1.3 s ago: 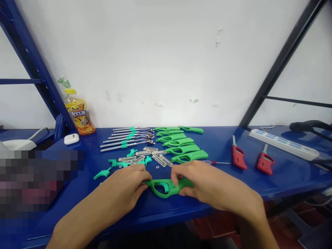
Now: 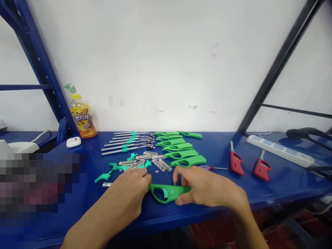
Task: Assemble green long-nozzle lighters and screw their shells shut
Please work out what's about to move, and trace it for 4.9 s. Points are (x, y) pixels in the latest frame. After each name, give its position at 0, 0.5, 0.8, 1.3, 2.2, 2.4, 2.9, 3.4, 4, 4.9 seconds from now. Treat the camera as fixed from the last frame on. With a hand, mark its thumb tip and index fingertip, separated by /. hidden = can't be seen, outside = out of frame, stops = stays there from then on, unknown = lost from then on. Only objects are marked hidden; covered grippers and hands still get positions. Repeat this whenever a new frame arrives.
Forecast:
green long-nozzle lighter: (169, 192) (171, 191) (189, 179) (184, 181) (173, 172) (173, 171) (175, 171) (211, 186) (219, 183) (210, 184)
left hand: (142, 186)/(148, 193) (145, 190)/(152, 193) (144, 178)/(154, 158) (159, 183)/(160, 180) (150, 172)/(152, 173) (144, 170)/(151, 168) (145, 170)/(150, 170) (179, 200)/(177, 198) (202, 199)/(195, 230) (198, 193)/(193, 229)
right hand: (180, 206)/(177, 187) (183, 204)/(188, 203) (200, 192)/(206, 191) (196, 193)/(197, 190) (179, 179)/(182, 182) (179, 177)/(180, 181) (176, 149)/(171, 159) (291, 144)/(270, 168) (247, 132)/(243, 154) (224, 132)/(226, 151)

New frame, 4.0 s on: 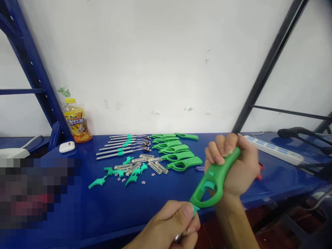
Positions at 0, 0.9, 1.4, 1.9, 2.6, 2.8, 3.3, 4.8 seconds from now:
green long-nozzle lighter: (212, 183) (204, 185) (199, 185) (199, 179) (172, 173) (168, 176) (162, 180) (189, 177)
left hand: (195, 200)/(190, 232) (192, 194)/(188, 231) (193, 198)/(186, 233) (194, 194)/(185, 230) (159, 184)/(151, 192) (163, 184)/(154, 201) (149, 182)/(148, 188) (166, 199)/(167, 208)
right hand: (237, 133)/(233, 155) (216, 134)/(218, 152) (211, 134)/(212, 152) (211, 129)/(210, 138) (191, 165)/(183, 154) (184, 172)/(175, 159) (172, 186)/(162, 176) (193, 170)/(191, 169)

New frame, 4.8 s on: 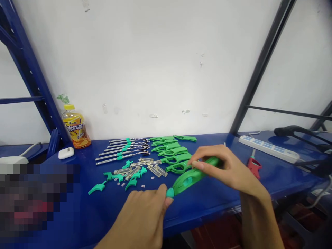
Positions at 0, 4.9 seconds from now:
green long-nozzle lighter: (188, 180) (169, 189)
left hand: (165, 203)/(167, 211) (127, 166)/(141, 164)
right hand: (191, 173)/(189, 172) (186, 227)/(174, 184)

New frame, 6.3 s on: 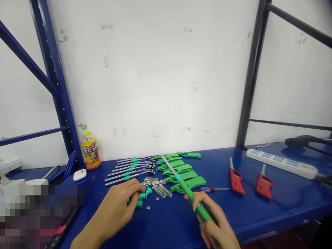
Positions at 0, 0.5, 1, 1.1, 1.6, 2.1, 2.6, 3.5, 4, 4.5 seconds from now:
green long-nozzle lighter: (191, 196) (191, 198) (195, 195) (193, 195) (175, 201) (175, 203) (177, 220) (174, 230) stops
small screwdriver with purple handle: (212, 189) (212, 189) (212, 189) (212, 189) (212, 189) (212, 189) (212, 189) (212, 189) (206, 190) (200, 198)
left hand: (138, 189)/(145, 196) (155, 200)/(166, 200) (165, 208)/(177, 205) (169, 208)/(178, 203) (169, 192)/(170, 210) (168, 197)/(168, 214) (172, 243)/(186, 235) (180, 238)/(182, 232) (178, 239)/(182, 226) (176, 239)/(180, 225)
right hand: (200, 226)/(194, 211) (206, 218)/(193, 190) (199, 216)/(197, 195) (199, 214)/(194, 193) (191, 211)/(179, 202) (191, 212)/(181, 209) (197, 220)/(188, 222) (213, 185)/(210, 181) (209, 188)/(208, 186) (205, 196)/(198, 190)

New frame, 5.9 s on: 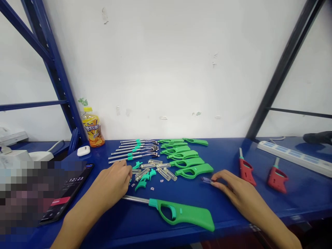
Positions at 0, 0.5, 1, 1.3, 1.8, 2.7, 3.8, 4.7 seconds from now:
green long-nozzle lighter: (173, 211) (173, 211) (173, 211) (173, 211) (173, 211) (174, 212) (172, 202) (172, 202)
small screwdriver with purple handle: (210, 181) (210, 181) (210, 181) (210, 181) (212, 179) (217, 228) (248, 224) (213, 168)
left hand: (127, 171)/(129, 179) (130, 171)/(132, 175) (130, 171)/(130, 178) (128, 170)/(131, 175) (136, 167)/(140, 167) (143, 166)/(145, 167) (152, 173)/(158, 173) (182, 195)/(188, 196)
right hand: (214, 181)/(212, 183) (214, 181)/(212, 183) (213, 182)/(213, 183) (214, 182)/(213, 183) (216, 181)/(214, 178) (199, 222)/(193, 208) (214, 192)/(210, 203) (220, 140)/(227, 171)

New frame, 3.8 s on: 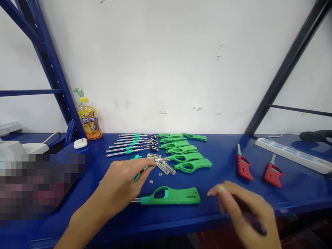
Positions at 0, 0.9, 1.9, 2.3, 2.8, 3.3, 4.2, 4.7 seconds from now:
green long-nozzle lighter: (163, 196) (163, 196) (163, 196) (163, 196) (163, 196) (163, 196) (157, 196) (156, 197)
small screwdriver with purple handle: (248, 217) (211, 162) (212, 167) (211, 168) (212, 168) (212, 168) (218, 172) (211, 171)
left hand: (151, 167)/(157, 167) (181, 189)/(187, 189) (184, 191)/(191, 194) (184, 191)/(191, 194) (185, 191)/(191, 194) (185, 190)/(191, 181) (194, 188)/(199, 187) (192, 189)/(198, 189)
right hand: (213, 186)/(209, 196) (225, 134)/(229, 165) (224, 136)/(228, 169) (221, 137)/(228, 171) (228, 133)/(229, 172) (225, 132)/(226, 171) (220, 157)/(211, 176) (209, 156)/(203, 174)

